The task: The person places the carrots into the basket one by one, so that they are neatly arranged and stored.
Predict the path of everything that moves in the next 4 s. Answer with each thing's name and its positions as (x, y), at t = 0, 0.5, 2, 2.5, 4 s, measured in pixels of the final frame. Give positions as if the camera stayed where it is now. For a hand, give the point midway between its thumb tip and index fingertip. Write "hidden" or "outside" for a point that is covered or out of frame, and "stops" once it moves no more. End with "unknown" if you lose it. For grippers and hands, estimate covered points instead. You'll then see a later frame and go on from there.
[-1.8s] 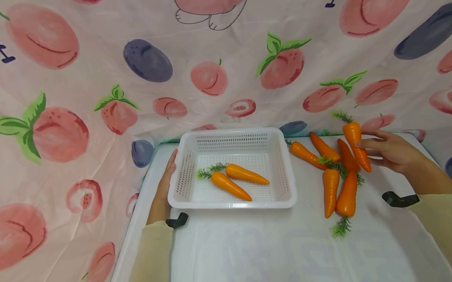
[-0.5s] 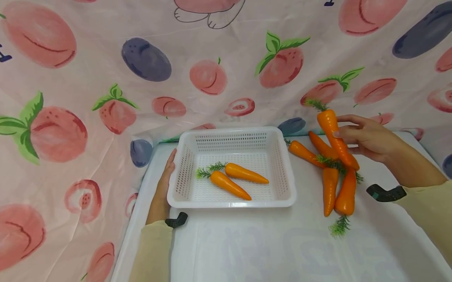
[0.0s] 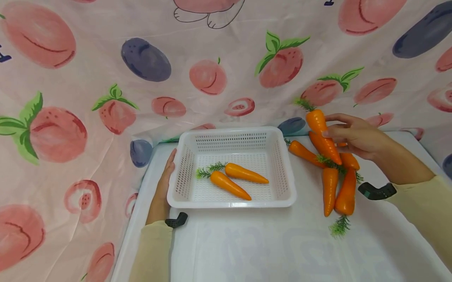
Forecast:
orange toy carrot with green leaves: (322, 134) (310, 134) (273, 134) (263, 138) (250, 181)
right hand: (321, 125) (309, 125) (271, 128) (262, 132) (252, 136)

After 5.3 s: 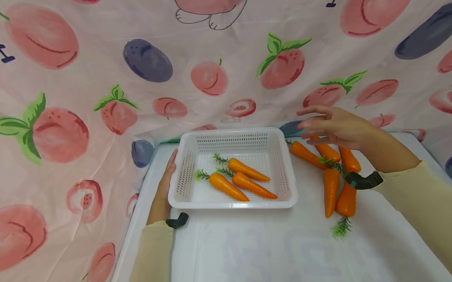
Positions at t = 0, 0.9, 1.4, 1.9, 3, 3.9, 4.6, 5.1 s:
right hand: (301, 118) (341, 118) (353, 122) (358, 128) (352, 146) (347, 153) (351, 150) (354, 145)

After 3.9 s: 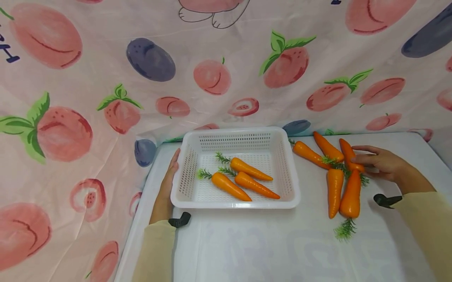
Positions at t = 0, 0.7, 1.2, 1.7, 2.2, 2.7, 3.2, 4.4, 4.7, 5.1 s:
orange toy carrot with green leaves: (350, 157) (353, 155) (357, 151) (361, 143) (360, 136) (350, 132) (331, 131) (283, 136) (275, 138) (262, 140)
right hand: (352, 153) (355, 150) (359, 145) (362, 136) (360, 128) (350, 124) (332, 123) (285, 130) (276, 133) (264, 135)

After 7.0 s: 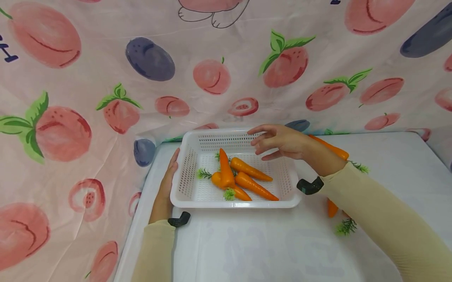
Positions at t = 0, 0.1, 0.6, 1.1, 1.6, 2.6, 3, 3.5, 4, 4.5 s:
right hand: (253, 141) (254, 141) (264, 139) (280, 132) (303, 126) (337, 125) (339, 131) (342, 136) (341, 141) (335, 147)

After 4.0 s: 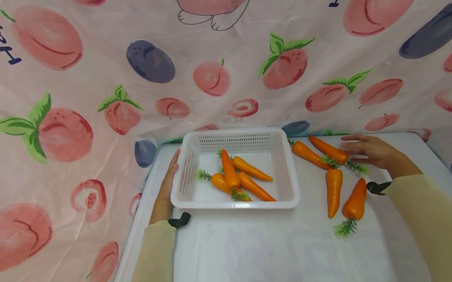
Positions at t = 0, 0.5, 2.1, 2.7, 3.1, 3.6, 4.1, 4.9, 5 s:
orange toy carrot with green leaves: (329, 150) (329, 150) (335, 145) (335, 143) (335, 141) (331, 140) (320, 138) (305, 134) (303, 134)
right hand: (341, 142) (335, 147) (341, 146) (341, 144) (341, 143) (336, 141) (327, 139) (313, 136) (311, 136)

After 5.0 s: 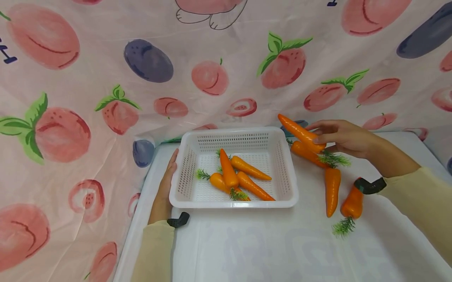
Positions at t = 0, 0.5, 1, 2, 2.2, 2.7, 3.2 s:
orange toy carrot with green leaves: (302, 134) (291, 134) (280, 133) (260, 135) (257, 136) (250, 137) (245, 140)
right hand: (309, 135) (298, 136) (287, 135) (267, 137) (264, 138) (257, 138) (251, 141)

